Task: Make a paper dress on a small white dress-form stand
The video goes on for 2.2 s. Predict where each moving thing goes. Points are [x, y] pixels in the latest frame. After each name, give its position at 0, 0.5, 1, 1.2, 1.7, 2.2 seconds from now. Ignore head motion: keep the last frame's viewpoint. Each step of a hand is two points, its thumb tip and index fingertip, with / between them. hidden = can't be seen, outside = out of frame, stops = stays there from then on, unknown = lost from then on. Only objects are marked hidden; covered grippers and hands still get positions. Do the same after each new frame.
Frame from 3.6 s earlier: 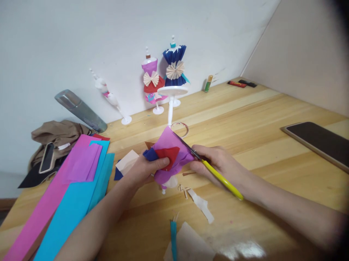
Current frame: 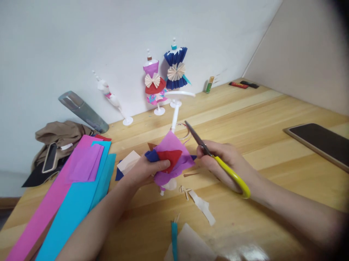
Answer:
white dress form with purple, red and blue paper dress: [171, 157] [144, 140] [149, 143] [153, 146] [157, 148] [161, 151]
scissors with red and yellow handles: [213, 156] [213, 174] [213, 192] [206, 169] [205, 165] [204, 165]
left hand: [172, 163]/[172, 158] [144, 143]/[145, 137] [149, 147]/[149, 141] [155, 149]/[154, 145] [158, 152]/[157, 147] [163, 156]/[164, 150]

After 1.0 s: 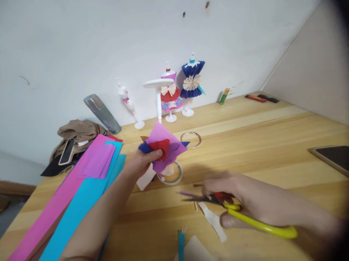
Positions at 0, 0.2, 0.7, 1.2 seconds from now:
white dress form with purple, red and blue paper dress: [162, 147] [167, 150] [170, 153] [174, 156]
scissors with red and yellow handles: [226, 204] [221, 180] [219, 176] [218, 176]
left hand: [163, 151]/[162, 145] [169, 153]/[167, 149] [172, 157]/[170, 151] [177, 161]/[176, 156]
right hand: [207, 216]/[223, 205] [203, 182]/[216, 182] [202, 175]/[213, 180] [200, 180]/[205, 177]

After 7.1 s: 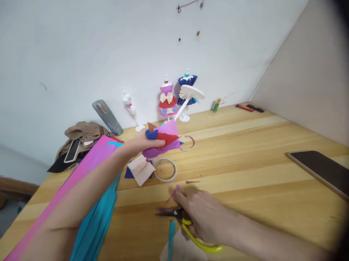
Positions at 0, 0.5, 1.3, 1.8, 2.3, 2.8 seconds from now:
white dress form with purple, red and blue paper dress: [162, 139] [170, 155] [172, 157] [190, 124] [186, 128] [179, 134]
scissors with red and yellow handles: [183, 217] [177, 210] stops
thin purple paper strip: [174, 192] [166, 189] stops
left hand: [168, 143]/[163, 140] [166, 160]/[160, 158] unknown

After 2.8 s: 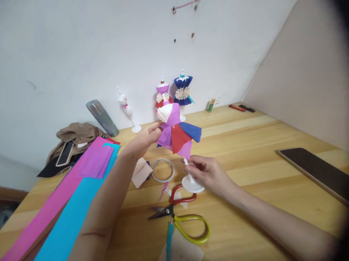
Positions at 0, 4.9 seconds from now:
white dress form with purple, red and blue paper dress: [176, 134] [181, 167]
left hand: [167, 131]/[170, 127] [188, 152]/[186, 159]

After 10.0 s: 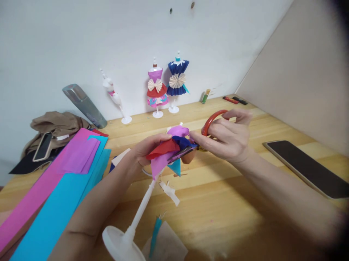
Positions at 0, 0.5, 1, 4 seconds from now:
white dress form with purple, red and blue paper dress: hidden [170, 153] [162, 145] hidden
scissors with red and yellow handles: [200, 144] [201, 145] [209, 147] [225, 162]
right hand: [191, 131]/[186, 134] [190, 133]/[188, 136] [196, 137]/[195, 137] [202, 152]/[207, 153]

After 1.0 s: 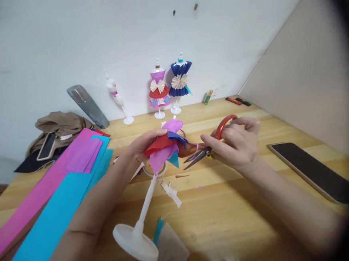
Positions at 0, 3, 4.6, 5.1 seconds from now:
scissors with red and yellow handles: [212, 149] [229, 164] [196, 141] [196, 144]
right hand: [199, 138]/[198, 138] [205, 154]/[210, 155] [191, 128]/[182, 132] [192, 131]/[183, 134]

